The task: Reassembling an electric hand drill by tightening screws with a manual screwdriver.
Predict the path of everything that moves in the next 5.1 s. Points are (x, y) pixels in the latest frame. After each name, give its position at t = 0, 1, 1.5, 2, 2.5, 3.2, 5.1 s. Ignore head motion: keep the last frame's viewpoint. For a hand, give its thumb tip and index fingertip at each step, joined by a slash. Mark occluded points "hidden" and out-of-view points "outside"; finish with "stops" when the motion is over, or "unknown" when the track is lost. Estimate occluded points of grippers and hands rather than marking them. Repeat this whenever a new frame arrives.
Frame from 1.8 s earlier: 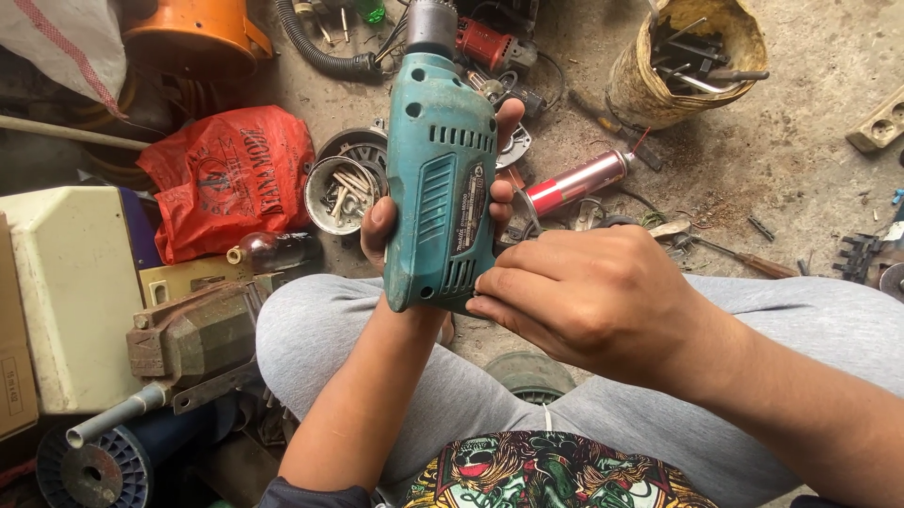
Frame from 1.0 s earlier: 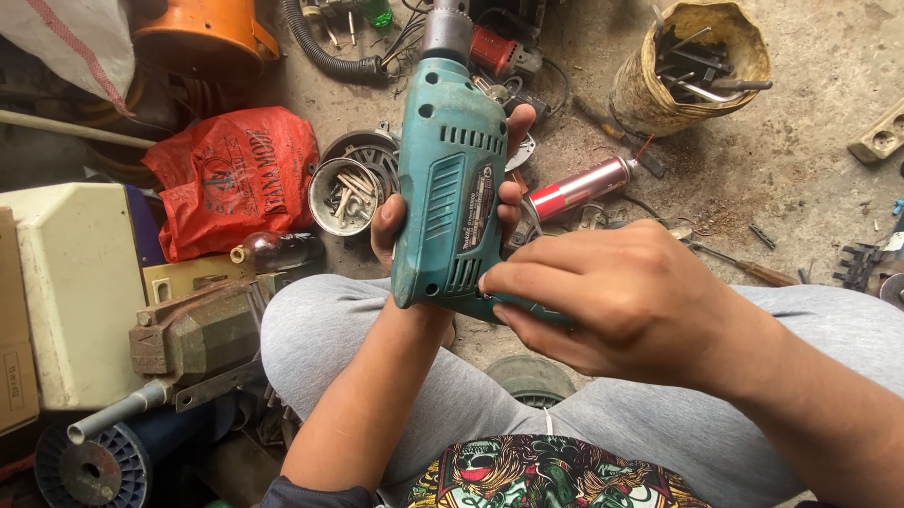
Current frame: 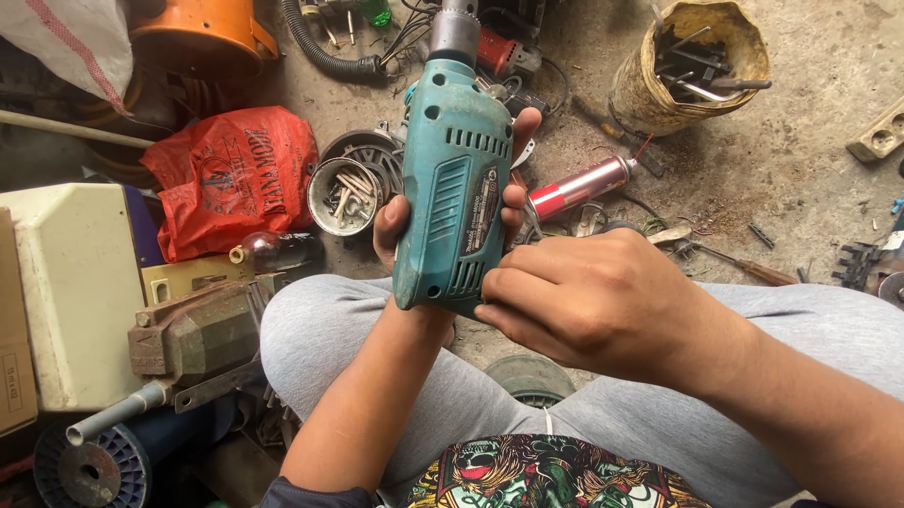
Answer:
left hand: (402, 205)/(475, 97) (404, 208)/(494, 103) (406, 217)/(491, 102) (407, 214)/(494, 104) (407, 219)/(495, 104) (411, 222)/(495, 102) (405, 218)/(506, 113)
right hand: (491, 299)/(501, 294) (495, 305)/(492, 294) (489, 324)/(489, 289) (504, 313)/(497, 303) (489, 312)/(495, 303) (490, 315)/(497, 306) (701, 427)/(711, 374)

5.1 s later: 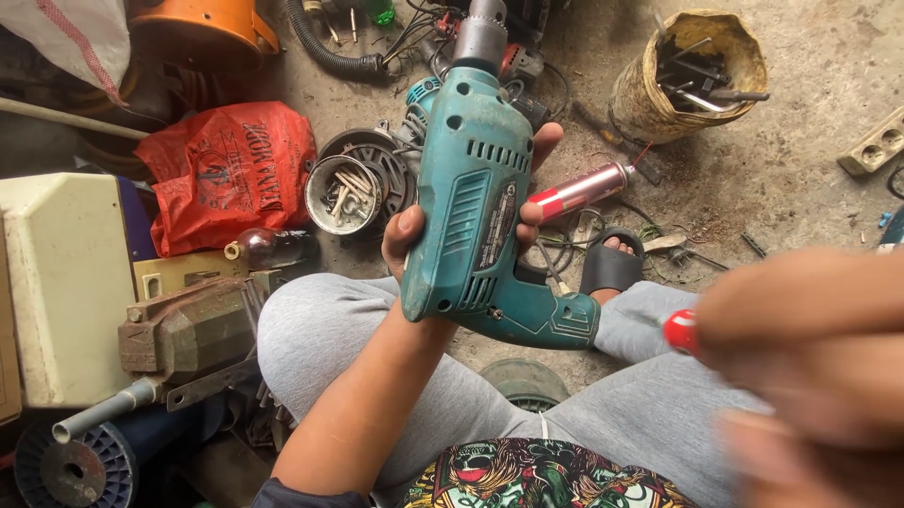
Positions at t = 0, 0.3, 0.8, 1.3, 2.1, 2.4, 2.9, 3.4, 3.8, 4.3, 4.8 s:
teal electric drill: (473, 202) (468, 211) (464, 216) (466, 212) (498, 279) (510, 291) (508, 298) (524, 289) (531, 283) (509, 257) (496, 250)
stars-and-stripes screwdriver: (684, 332) hidden hidden hidden (671, 187) (686, 190) (665, 193) (829, 260) (765, 316) (747, 258) (731, 246)
left hand: (418, 217)/(519, 116) (418, 228)/(499, 116) (416, 239)/(500, 116) (416, 234)/(494, 113) (442, 321)/(555, 193) (447, 334)/(561, 266) (449, 343)/(564, 212) (477, 342)/(579, 220) (482, 327)/(582, 213) (482, 304)/(551, 187) (461, 299)/(531, 202)
right hand: (712, 431)/(724, 379) (498, 351)/(497, 321) (499, 341)/(507, 325) (521, 354)/(507, 339) (601, 224)/(595, 185) (604, 232)/(603, 193) (597, 234)/(589, 201) outside (820, 416)/outside (723, 330)/(901, 219) (706, 300)/(874, 196)

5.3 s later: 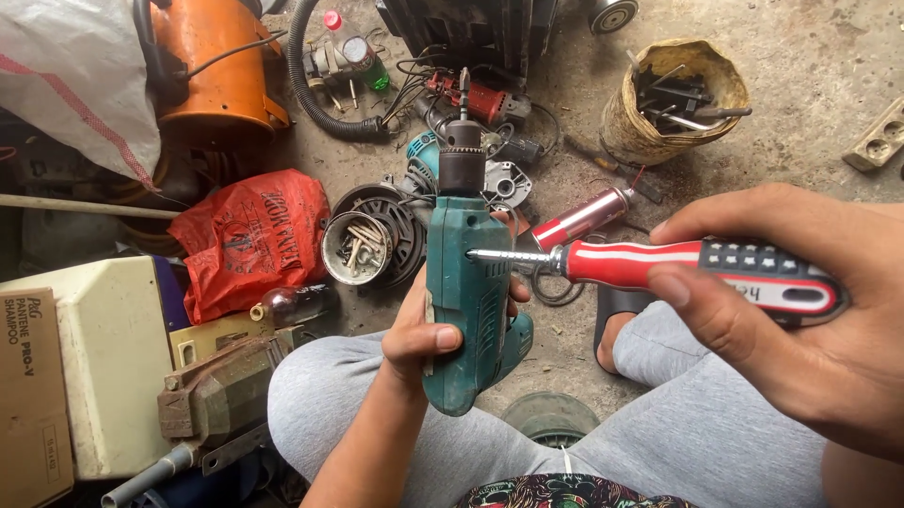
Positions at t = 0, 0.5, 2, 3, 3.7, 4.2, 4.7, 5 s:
stars-and-stripes screwdriver: (653, 267) (618, 260) (600, 274) (649, 263) (656, 242) (657, 241) (662, 237) (642, 251)
left hand: (447, 337)/(497, 227) (435, 336)/(494, 236) (444, 339)/(508, 226) (446, 337)/(510, 241) (447, 335)/(513, 236) (445, 334)/(509, 235) (450, 336)/(510, 231) (440, 328)/(497, 229)
right hand: (662, 285)/(672, 236) (667, 294)/(628, 273) (631, 303)/(652, 262) (688, 288)/(683, 176) (761, 263)/(730, 116) (700, 230)/(706, 153) (724, 228)/(716, 149) (704, 307)/(676, 197)

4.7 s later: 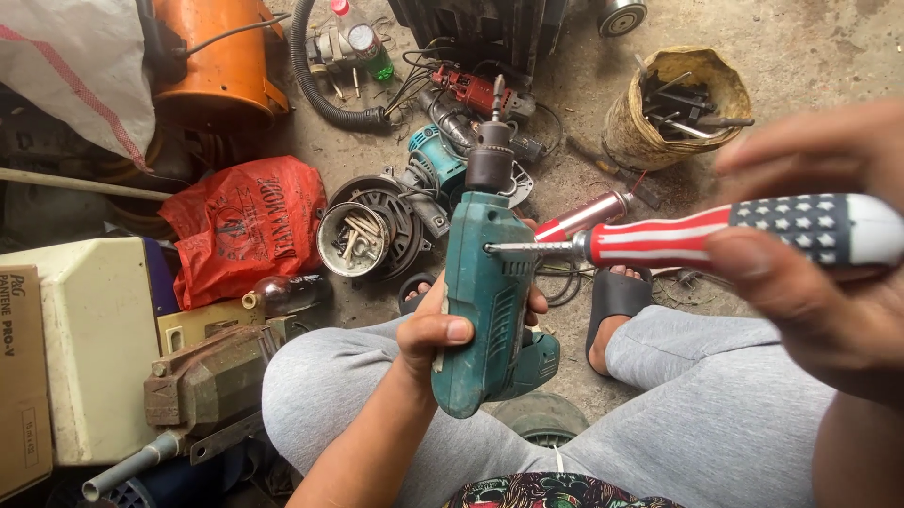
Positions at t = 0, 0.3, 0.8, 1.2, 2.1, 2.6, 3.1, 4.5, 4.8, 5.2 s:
teal electric drill: (487, 285) (476, 279) (481, 280) (480, 279) (482, 277) (493, 293) (504, 288) stops
stars-and-stripes screwdriver: (685, 240) (664, 253) (663, 240) (668, 241) (666, 220) (523, 263) (521, 212) (528, 216) (530, 215) (526, 223)
left hand: (461, 332)/(521, 228) (451, 324)/(509, 226) (457, 328)/(515, 225) (456, 327)/(513, 225) (461, 325)/(509, 243) (480, 327)/(518, 253) (494, 328)/(518, 239) (497, 330)/(527, 241) stops
right hand: (751, 232)/(745, 153) (725, 312)/(702, 200) (738, 239)/(690, 189) (736, 269)/(680, 199) (676, 249)/(682, 193) (528, 261)/(535, 246) (531, 245)/(535, 217) (539, 258)/(554, 222) (539, 265)/(552, 228) (535, 259)/(546, 229)

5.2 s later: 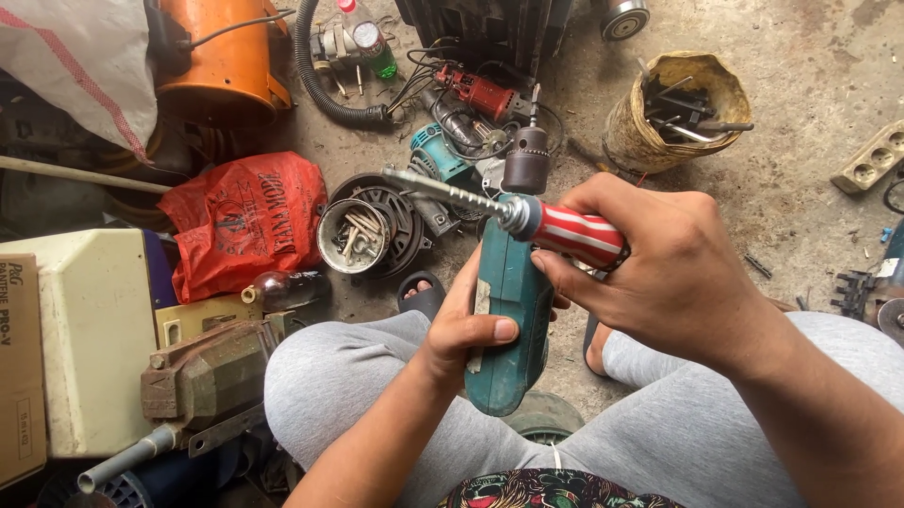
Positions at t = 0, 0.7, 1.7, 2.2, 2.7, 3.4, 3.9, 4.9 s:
teal electric drill: (511, 294) (492, 303) (485, 360) (487, 365) (503, 311) (518, 321) (519, 321) (514, 343)
stars-and-stripes screwdriver: (537, 222) (639, 119) (581, 159) (576, 172) (695, 126) (514, 298) (516, 302) (501, 316)
small metal screw: hidden hidden (576, 288) (572, 298) (596, 260) hidden hidden hidden
left hand: (504, 329)/(534, 241) (455, 356)/(527, 225) (434, 421)/(528, 287) (441, 427)/(533, 286) (469, 360)/(541, 263) (489, 352)/(557, 297) (486, 349)/(561, 301) (481, 366)/(519, 287)
right hand: (544, 258)/(557, 229) (598, 237)/(605, 190) (597, 278)/(585, 244) (597, 301)/(579, 259) (611, 273)/(640, 221) (566, 312)/(572, 275) (586, 323)/(570, 280) (605, 328)/(581, 286)

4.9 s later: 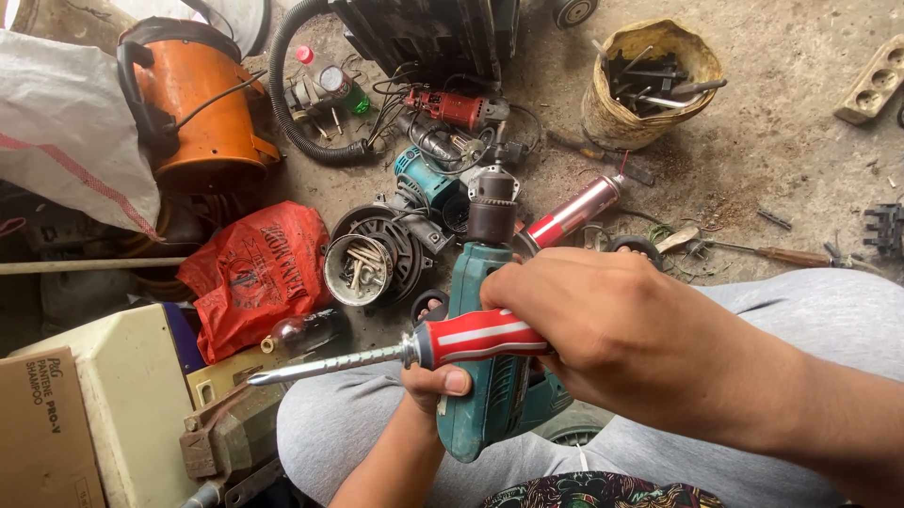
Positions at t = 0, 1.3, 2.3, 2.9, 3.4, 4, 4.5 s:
teal electric drill: (487, 356) (470, 336) (459, 356) (462, 347) (451, 327) (446, 323) (445, 322)
stars-and-stripes screwdriver: (431, 344) (514, 187) (492, 186) (530, 126) (630, 298) (626, 268) (616, 269)
small metal screw: hidden (455, 310) (434, 333) (443, 327) (438, 297) (447, 286) (445, 285)
left hand: (457, 384)/(486, 299) (429, 389)/(518, 263) (415, 404)/(492, 267) (418, 398)/(500, 258) (420, 378)/(476, 252) (417, 375)/(469, 243) (418, 375)/(470, 246)
right hand: (540, 336)/(499, 303) (527, 263)/(531, 228) (510, 289)/(525, 251) (533, 236)/(550, 198) (689, 333)/(686, 250) (670, 300)/(671, 226) (658, 301)/(658, 228)

